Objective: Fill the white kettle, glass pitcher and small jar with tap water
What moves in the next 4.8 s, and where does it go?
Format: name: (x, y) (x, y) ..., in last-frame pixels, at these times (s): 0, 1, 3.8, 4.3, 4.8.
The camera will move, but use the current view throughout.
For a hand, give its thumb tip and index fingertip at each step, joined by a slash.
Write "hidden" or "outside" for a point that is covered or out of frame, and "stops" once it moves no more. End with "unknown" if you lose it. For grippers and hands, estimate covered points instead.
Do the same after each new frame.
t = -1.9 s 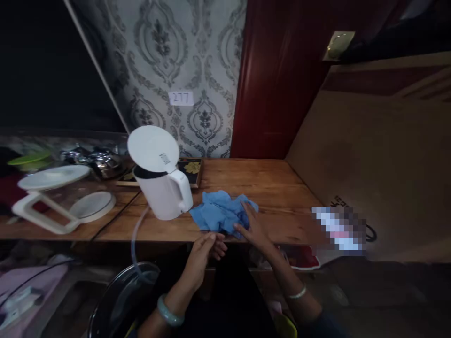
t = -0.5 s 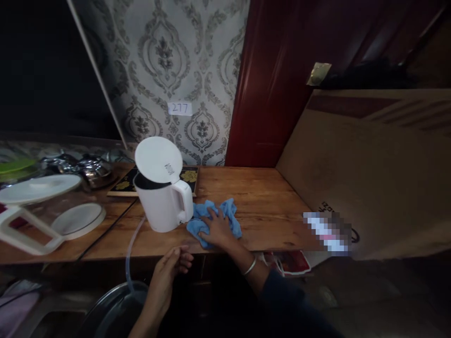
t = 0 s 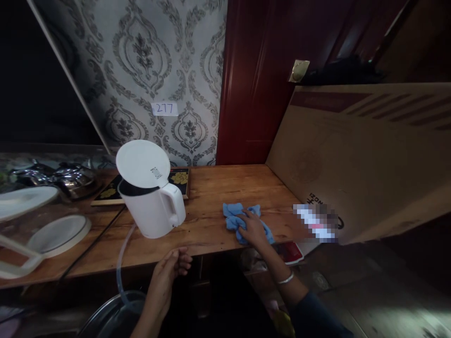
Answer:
blue cleaning cloth: (245, 223) (271, 225) hidden hidden hidden
left hand: (182, 250)/(185, 251) (177, 247)/(183, 249) (145, 179)/(142, 176) (143, 176)/(140, 173) (123, 186)/(132, 184)
right hand: (241, 227)/(235, 217) (259, 218)/(258, 209) unknown

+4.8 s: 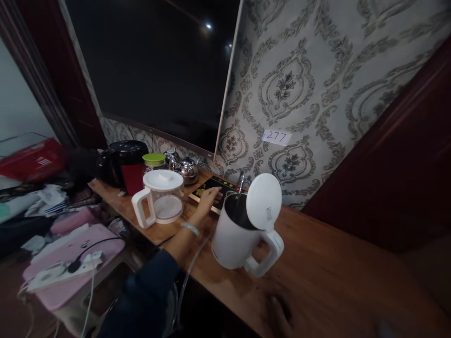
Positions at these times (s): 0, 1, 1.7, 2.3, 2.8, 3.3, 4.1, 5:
left hand: (218, 189)/(223, 189) (213, 230)/(221, 218) (214, 240)/(214, 226) (222, 247)/(215, 227) stops
right hand: (273, 294)/(271, 289) (261, 255)/(256, 241) (257, 262)/(257, 244) stops

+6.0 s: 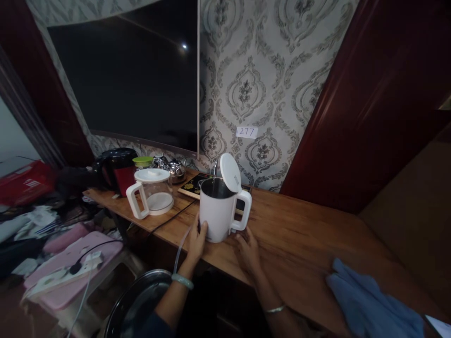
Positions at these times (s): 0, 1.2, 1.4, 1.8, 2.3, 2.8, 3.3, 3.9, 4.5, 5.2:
right hand: (236, 233)/(237, 223) (238, 238)/(233, 231) (239, 240)/(231, 231) (238, 240)/(231, 232) (238, 240)/(233, 233) stops

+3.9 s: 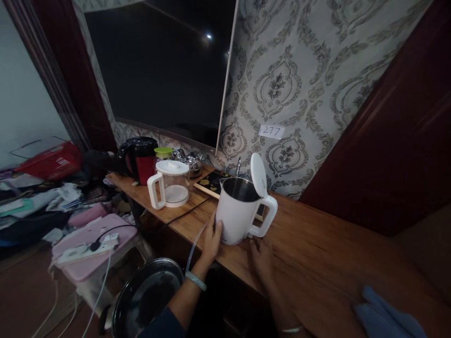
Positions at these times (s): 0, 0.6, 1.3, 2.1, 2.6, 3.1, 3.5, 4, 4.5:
right hand: (252, 239)/(247, 237) (251, 237)/(247, 233) (253, 240)/(250, 235) (253, 239)/(252, 232) (252, 238)/(256, 228) stops

